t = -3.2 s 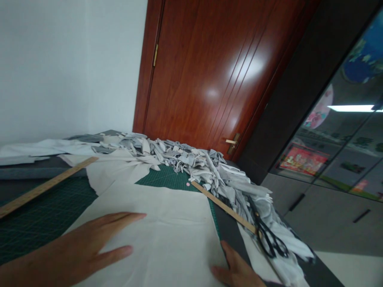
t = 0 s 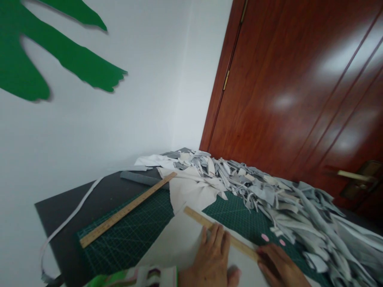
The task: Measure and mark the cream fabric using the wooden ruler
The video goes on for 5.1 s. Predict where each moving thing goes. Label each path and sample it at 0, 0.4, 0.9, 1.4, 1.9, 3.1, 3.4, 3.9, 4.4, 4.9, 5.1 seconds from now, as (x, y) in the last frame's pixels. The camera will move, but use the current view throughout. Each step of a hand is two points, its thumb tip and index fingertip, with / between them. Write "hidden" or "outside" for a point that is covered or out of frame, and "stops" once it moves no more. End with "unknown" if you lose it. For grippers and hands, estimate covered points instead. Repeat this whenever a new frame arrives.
short wooden ruler: (226, 238) (222, 233) (224, 233) (224, 232) (222, 229) (226, 230) (227, 230) (225, 228) (226, 228) (226, 225) (225, 224)
left hand: (243, 277)/(229, 235) (240, 271)/(224, 232) (240, 273)/(225, 234) (239, 269)/(225, 234) (228, 263)/(225, 233) (236, 264)/(232, 236) (232, 261)/(231, 236) (228, 261)/(233, 236) (225, 257)/(231, 234) (226, 253)/(231, 231) (225, 251)/(231, 231)
right hand: (263, 262)/(256, 255) (258, 257)/(254, 250) (259, 257)/(255, 251) (260, 258)/(255, 252) (263, 257)/(257, 253) (279, 263)/(271, 261) (280, 263)/(271, 260) (282, 265)/(273, 260) (308, 271)/(300, 268) outside outside

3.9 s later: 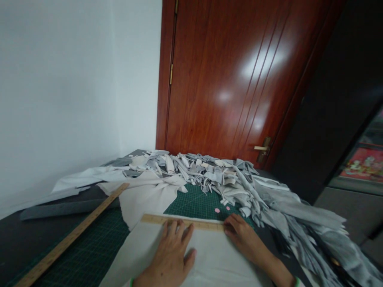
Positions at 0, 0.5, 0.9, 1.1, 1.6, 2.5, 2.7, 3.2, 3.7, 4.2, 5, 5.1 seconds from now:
short wooden ruler: (187, 224) (187, 224) (187, 221) (185, 221) (185, 220) (186, 219) (184, 220) (186, 222) (189, 225) (180, 226) (173, 226) (173, 227)
pink tailor's chalk: (228, 208) (228, 208) (228, 208) (228, 208) (228, 208) (227, 205) (227, 204) (217, 209) (198, 209) (156, 215) stops
left hand: (192, 252)/(194, 227) (189, 250)/(193, 226) (190, 246)/(192, 224) (189, 244)/(193, 223) unknown
right hand: (229, 230)/(224, 230) (243, 225)/(239, 225) (284, 229)/(279, 230) (285, 219)/(280, 218) (318, 257)/(309, 238) (237, 211)/(234, 199) (226, 206)/(224, 204) (217, 211)/(217, 210) (195, 210)/(200, 210) (156, 217)/(157, 217) (155, 215)/(152, 218) (155, 215)/(153, 218)

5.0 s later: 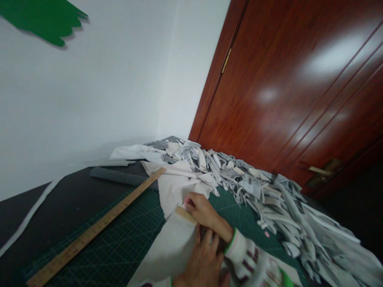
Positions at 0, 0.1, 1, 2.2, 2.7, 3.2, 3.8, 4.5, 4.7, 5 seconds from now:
short wooden ruler: (202, 224) (202, 225) (202, 225) (211, 225) (211, 225) (214, 225) (217, 226) (217, 225) (221, 233) (223, 242)
pink tailor's chalk: (186, 205) (186, 205) (186, 206) (222, 224) (238, 233) (252, 239) (270, 248) (301, 261) (292, 260) (290, 271)
left hand: (228, 275)/(224, 252) (228, 276)/(223, 253) (226, 275)/(223, 253) (222, 267)/(225, 238) (221, 264)/(225, 237) (220, 259)/(227, 235) (222, 255)/(227, 233) (226, 257)/(232, 233) (228, 260)/(238, 240) (227, 266)/(242, 248)
right hand: (187, 206)/(185, 208) (187, 206)/(185, 209) (187, 208)/(185, 209) (224, 225)/(223, 230) (241, 232)/(239, 238) (256, 239)/(251, 242) (273, 246)/(268, 246) (306, 262)/(301, 264) (293, 259)/(291, 264) (295, 272)/(284, 277)

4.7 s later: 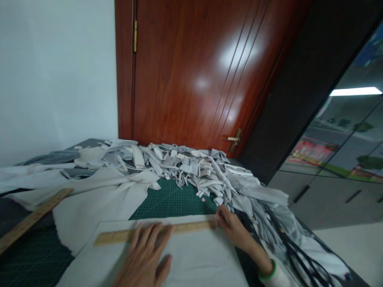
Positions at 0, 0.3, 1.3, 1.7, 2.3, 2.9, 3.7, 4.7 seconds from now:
short wooden ruler: (159, 232) (162, 239) (173, 233) (174, 229) (175, 225) (174, 223) stops
pink tailor's chalk: (218, 215) (217, 224) hidden hidden hidden hidden (223, 216) (225, 214)
left hand: (168, 253)/(175, 228) (168, 259)/(178, 234) (164, 266)/(178, 234) (170, 255)/(179, 232) (171, 249)/(179, 226) (172, 251)/(181, 225) (175, 249)/(185, 224) (174, 248)/(185, 225)
right hand: (218, 214)/(218, 218) (219, 223)/(214, 231) (215, 231)/(213, 230) (217, 228)/(216, 227) (218, 225)/(217, 224) (218, 223)/(216, 222) (221, 223)/(219, 219) (222, 222)/(220, 217)

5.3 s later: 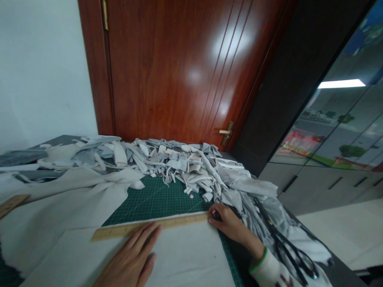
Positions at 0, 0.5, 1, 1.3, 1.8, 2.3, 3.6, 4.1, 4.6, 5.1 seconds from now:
short wooden ruler: (156, 226) (155, 226) (153, 226) (152, 227) (152, 227) (152, 227) (163, 251) (160, 252) (158, 254) (168, 246)
pink tailor's chalk: (214, 213) (212, 205) (195, 208) (189, 212) (185, 215) (188, 214) (206, 200) (188, 199) stops
left hand: (155, 255)/(164, 229) (154, 256)/(164, 230) (155, 255)/(165, 229) (154, 255)/(163, 231) (155, 256)/(163, 231) (155, 256)/(164, 232) (157, 274)/(174, 248) unknown
right hand: (211, 219)/(209, 216) (213, 205)/(208, 207) (195, 206)/(197, 215) (189, 211)/(189, 217) (185, 215)/(185, 219) (189, 214)/(190, 219) (209, 199)/(209, 202) (189, 199)/(190, 200) (195, 253)/(190, 236) (208, 253)/(200, 254)

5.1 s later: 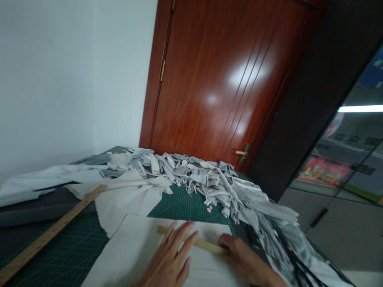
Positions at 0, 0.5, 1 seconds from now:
short wooden ruler: (194, 242) (191, 198) (198, 204)
left hand: (178, 256)/(199, 235) (179, 266)/(202, 245) (181, 270)/(196, 254)
right hand: (227, 256)/(220, 255) (210, 199)/(208, 198) (202, 246)/(204, 227)

